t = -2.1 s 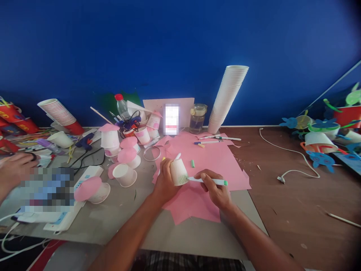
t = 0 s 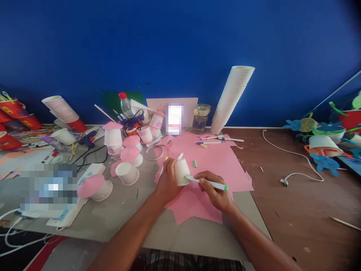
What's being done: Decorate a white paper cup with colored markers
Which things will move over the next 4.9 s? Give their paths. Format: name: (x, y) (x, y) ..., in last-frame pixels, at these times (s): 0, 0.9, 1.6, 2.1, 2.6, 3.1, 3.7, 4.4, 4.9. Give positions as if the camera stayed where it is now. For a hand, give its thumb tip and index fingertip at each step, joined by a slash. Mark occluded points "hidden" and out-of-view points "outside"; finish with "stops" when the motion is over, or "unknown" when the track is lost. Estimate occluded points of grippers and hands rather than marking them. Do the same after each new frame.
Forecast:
white marker with green end: (207, 182) (206, 183) (211, 183) (205, 185) (210, 184) (206, 186) (206, 184) (213, 178) (216, 178)
right hand: (200, 178)/(194, 180) (198, 180)/(194, 181) (203, 179)/(198, 182) (199, 180)/(195, 183) (202, 180)/(197, 182) (198, 182)/(193, 185) (199, 181)/(194, 182) (206, 175)/(202, 178) (210, 172)/(207, 178)

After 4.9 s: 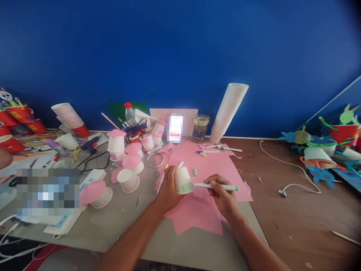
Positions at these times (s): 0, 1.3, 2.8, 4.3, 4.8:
white marker with green end: (215, 186) (213, 189) (209, 187) (205, 191) (207, 188)
right hand: (210, 179)/(207, 185) (206, 185)/(203, 190) (203, 183)/(200, 187) (197, 187)/(196, 192) (201, 183)/(198, 188)

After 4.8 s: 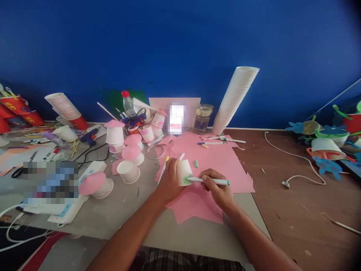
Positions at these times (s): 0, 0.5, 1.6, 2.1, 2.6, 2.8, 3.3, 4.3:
right hand: (202, 176)/(200, 181) (202, 176)/(201, 183) (202, 182)/(199, 188) (201, 183)/(198, 188) (204, 177)/(203, 183) stops

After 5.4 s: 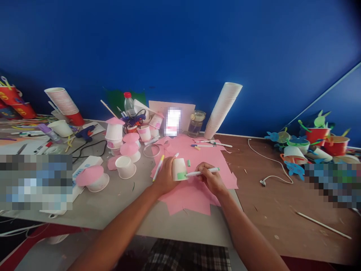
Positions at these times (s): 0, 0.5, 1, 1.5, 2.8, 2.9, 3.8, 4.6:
white marker with green end: (202, 172) (201, 172) (202, 172) (202, 172) (199, 178) (199, 179) (199, 181) (202, 177)
right hand: (199, 167)/(198, 174) (197, 168)/(197, 175) (198, 167)/(198, 174) (198, 167)/(197, 174) (193, 175)/(191, 179) (193, 175)/(191, 180) (193, 177)/(191, 182) (196, 174)/(195, 179)

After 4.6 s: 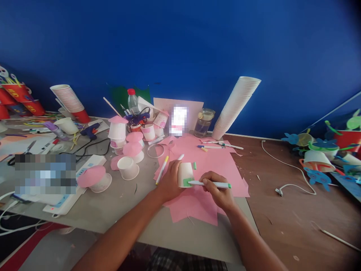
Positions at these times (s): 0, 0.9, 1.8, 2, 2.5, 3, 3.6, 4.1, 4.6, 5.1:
white marker with green end: (210, 184) (210, 179) (210, 178) (208, 178) (207, 180) (211, 179) (212, 179) (211, 176) (211, 178) (210, 179)
right hand: (203, 180)/(201, 185) (205, 174)/(204, 182) (205, 171)/(204, 179) (203, 173)/(201, 180) (201, 175)/(200, 181) (204, 174)/(204, 181) stops

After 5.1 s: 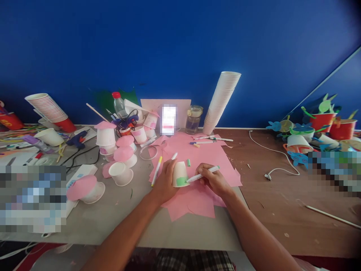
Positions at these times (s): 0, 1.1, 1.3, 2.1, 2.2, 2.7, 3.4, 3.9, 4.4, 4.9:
white marker with green end: (203, 174) (202, 174) (202, 172) (202, 175) (203, 171) (202, 175) (203, 170) (210, 162) (200, 168) (199, 168)
left hand: (184, 181)/(177, 158) (186, 182)/(179, 160) (186, 183)/(179, 160) (184, 181)/(178, 162) (184, 180)/(178, 161) (184, 180)/(178, 161) (184, 180)/(177, 161) (181, 179)/(176, 160) (185, 181)/(174, 160) (187, 189)/(180, 162)
right hand: (198, 168)/(199, 175) (198, 167)/(198, 175) (199, 166)/(198, 173) (198, 170)/(199, 176) (200, 166)/(200, 174) (198, 169)/(199, 176) (200, 165)/(200, 172) (213, 157)/(201, 156) (189, 188)/(191, 159) (191, 182)/(191, 162)

